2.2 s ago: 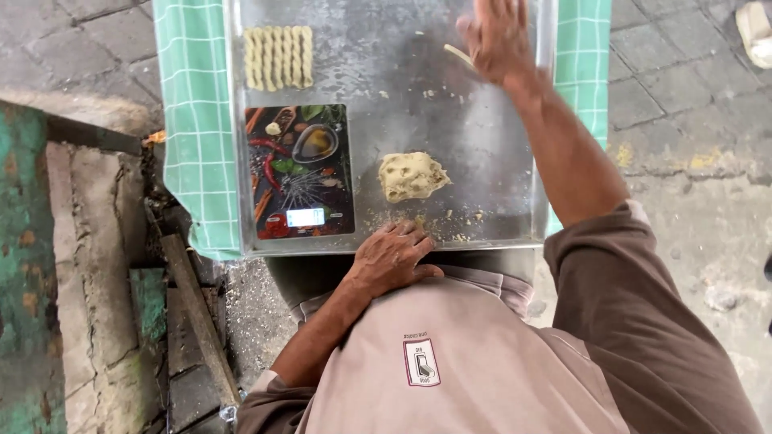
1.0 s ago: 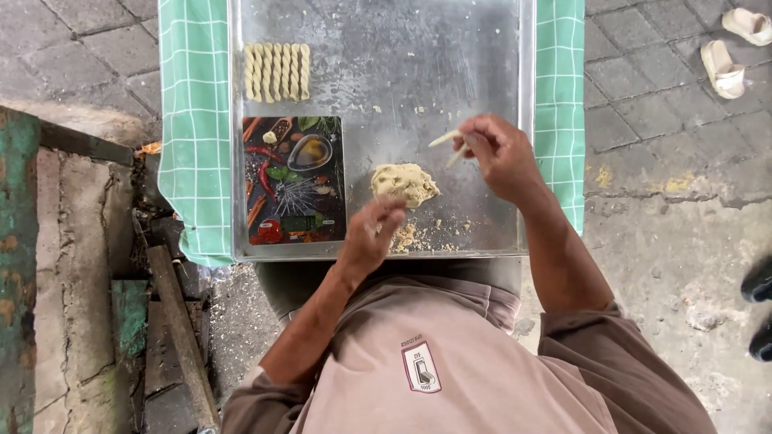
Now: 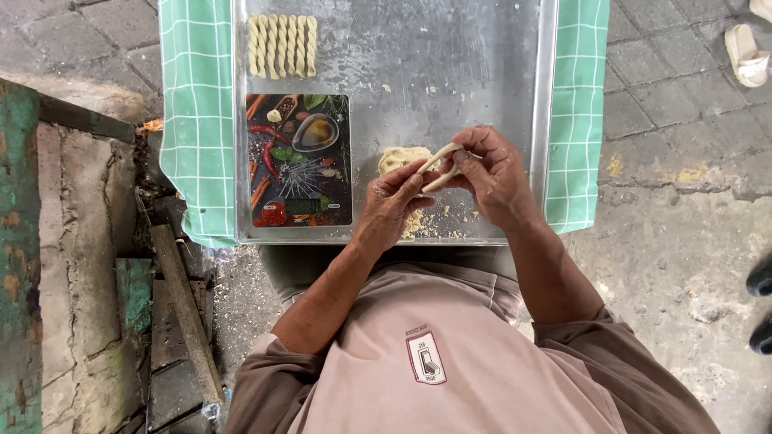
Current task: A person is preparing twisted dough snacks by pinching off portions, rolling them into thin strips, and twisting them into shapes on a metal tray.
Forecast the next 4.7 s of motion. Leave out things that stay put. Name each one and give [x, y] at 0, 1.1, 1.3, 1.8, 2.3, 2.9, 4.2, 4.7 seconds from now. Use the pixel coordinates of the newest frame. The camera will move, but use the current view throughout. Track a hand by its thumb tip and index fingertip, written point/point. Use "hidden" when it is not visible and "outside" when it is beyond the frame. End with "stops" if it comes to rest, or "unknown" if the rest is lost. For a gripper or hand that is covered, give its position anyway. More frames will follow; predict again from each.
thin dough strip: [442, 165] [432, 167] [433, 169] [434, 170] [431, 177] [428, 184] [417, 187] [417, 189]
left hand: [420, 180]/[427, 162] [418, 179]/[422, 170] [421, 182]/[425, 171] [418, 181]/[414, 164] [412, 180]/[405, 164] [414, 185]/[409, 170] [397, 175]/[393, 167] [399, 176]/[394, 169]
right hand: [456, 152]/[454, 140] [445, 158]/[443, 153] [449, 158]/[447, 154] [451, 165]/[446, 167] [447, 183]/[444, 178] [441, 179]/[445, 172] [424, 207]/[432, 187] [425, 198]/[426, 191]

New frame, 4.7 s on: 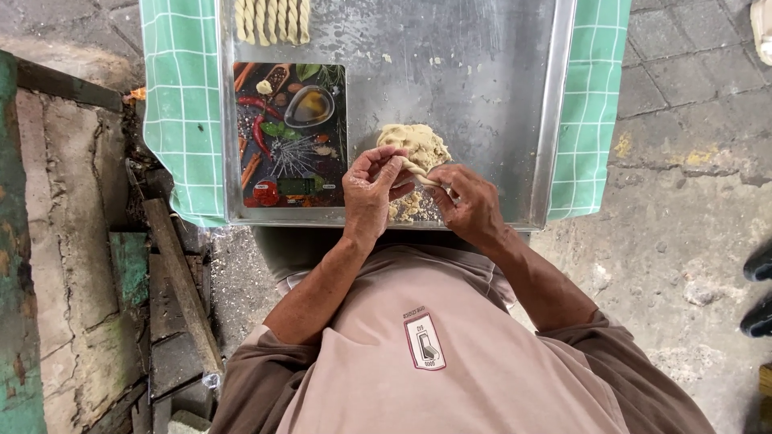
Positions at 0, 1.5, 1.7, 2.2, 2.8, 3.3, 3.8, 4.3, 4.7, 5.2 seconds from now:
thin dough strip: [417, 172] [404, 156] [402, 151] [369, 71] outside [313, 3] stops
left hand: [398, 159]/[393, 151] [379, 159]/[379, 148] [378, 158]/[376, 150] [355, 102]/[352, 90] [303, 38]/[308, 36] [308, 49]/[314, 54] [301, 50]/[312, 49] [284, 53]/[301, 39] [244, 102]/[257, 82] [263, 147]/[274, 128]
right hand: [425, 183]/[426, 175] [434, 152]/[429, 148] [427, 133]/[425, 131] [391, 48]/[386, 54] outside outside outside/[322, 4] [334, 36]/[307, 40] [335, 41]/[318, 44] [337, 47]/[320, 49]

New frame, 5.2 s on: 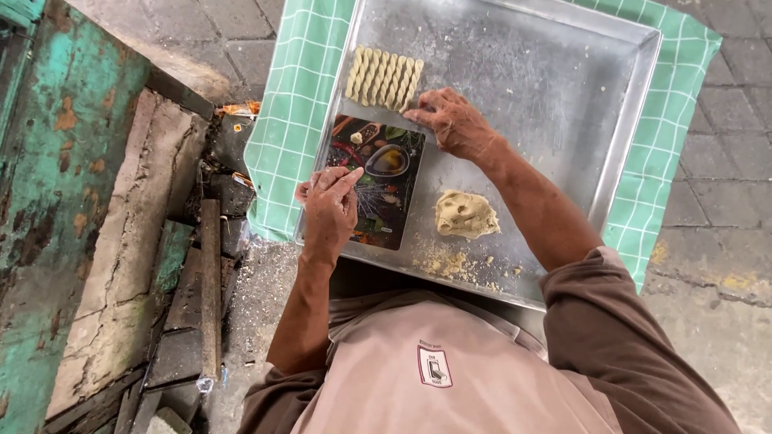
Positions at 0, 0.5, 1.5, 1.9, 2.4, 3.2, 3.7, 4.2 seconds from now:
large dough lump: [466, 215] [466, 215] [467, 211] [469, 204] [475, 210] [499, 219] [509, 245] [505, 218]
left hand: [350, 188]/[363, 175] [339, 199]/[353, 185] [466, 240]/[474, 221] [470, 223]/[475, 218] [454, 221]/[474, 205] [505, 226]/[504, 221] [524, 230]/[537, 231] [496, 180]/[506, 197]
right hand: [426, 120]/[411, 118] [427, 123]/[408, 118] [477, 227]/[482, 209] [491, 214]/[490, 209] [473, 228]/[488, 207] [541, 209]/[513, 210] [564, 205]/[538, 176] [548, 206]/[513, 210]

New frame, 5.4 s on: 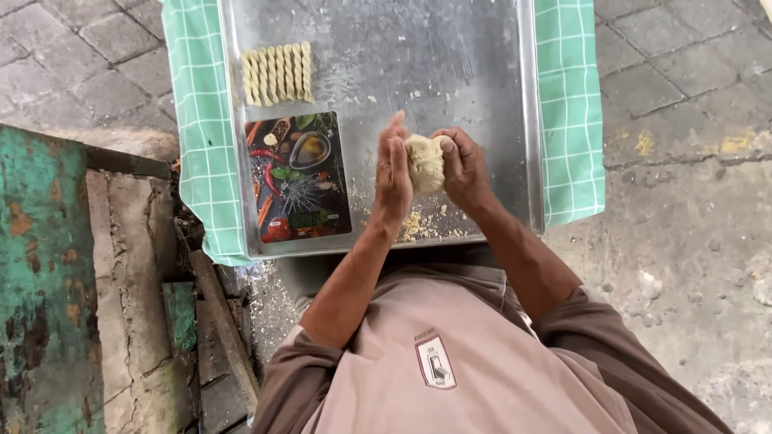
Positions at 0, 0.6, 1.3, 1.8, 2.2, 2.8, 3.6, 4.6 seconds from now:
large dough lump: [423, 163] [419, 162] [407, 152] [394, 165] [424, 169] [415, 173] [414, 184] [407, 167]
left hand: [396, 140]/[403, 121] [394, 131]/[398, 128] [363, 132]/[382, 131] [370, 137]/[393, 154] [414, 157]/[421, 137] [379, 142]/[403, 153] [403, 155]/[422, 158] [429, 167]/[415, 152]
right hand: [442, 143]/[426, 143] [426, 175]/[429, 140] [411, 175]/[424, 131] [417, 167]/[411, 151] [427, 167]/[425, 138] [454, 157]/[425, 147] [430, 159]/[425, 117] [421, 177]/[427, 165]

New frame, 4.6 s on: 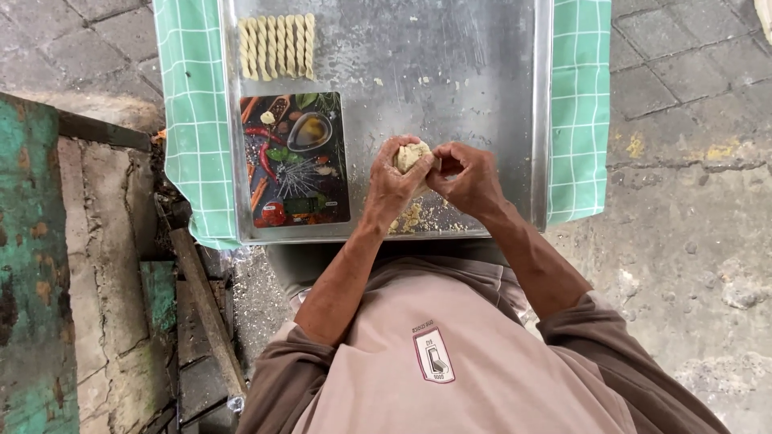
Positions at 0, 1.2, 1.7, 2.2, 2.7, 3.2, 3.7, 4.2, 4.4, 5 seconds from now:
small dough portion: hidden [420, 177] [296, 145] [284, 144] [284, 144] [284, 144] [319, 157] [389, 207] [395, 210] [291, 152]
left hand: [435, 159]/[421, 142] [429, 185]/[425, 169] [303, 144]/[292, 137] [170, 175]/[183, 141] [199, 158]/[214, 141] [239, 147]/[243, 138] [322, 159]/[320, 155] [394, 212]/[391, 199] [397, 213]/[394, 203] [296, 158]/[288, 143]
right hand: [425, 169]/[432, 157] [426, 182]/[428, 171] [440, 150]/[439, 142] [464, 139]/[464, 127] [461, 134]/[464, 124] [463, 133]/[465, 123] [417, 166]/[410, 154] [394, 213]/[394, 200] [398, 213]/[400, 203] [425, 160]/[421, 158]

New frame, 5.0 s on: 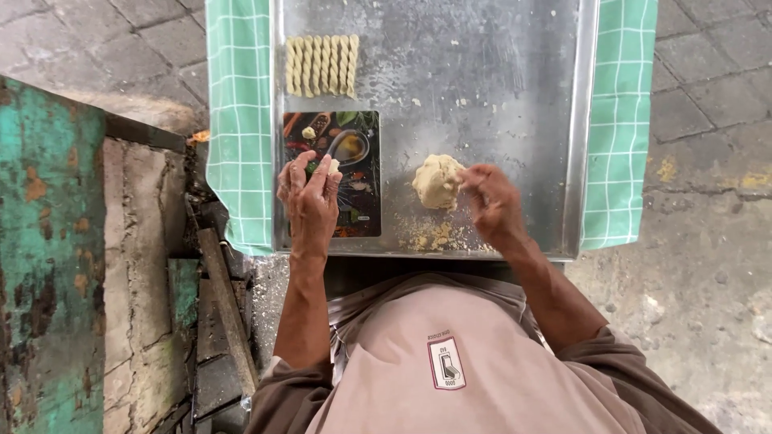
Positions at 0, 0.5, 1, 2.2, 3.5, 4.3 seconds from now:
small dough portion: [333, 168] [326, 170] [326, 170] [329, 167] [449, 198] [461, 203]
left hand: [338, 173]/[330, 158] [449, 187]/[435, 159] [448, 198]/[458, 180] [336, 175]/[325, 165] [445, 201]/[445, 203] [454, 208]/[454, 202]
right hand: [463, 181]/[458, 179] [448, 186]/[457, 163] [449, 190]/[460, 173] [462, 160]/[450, 145] [449, 211]/[453, 188] [462, 207]/[461, 198]

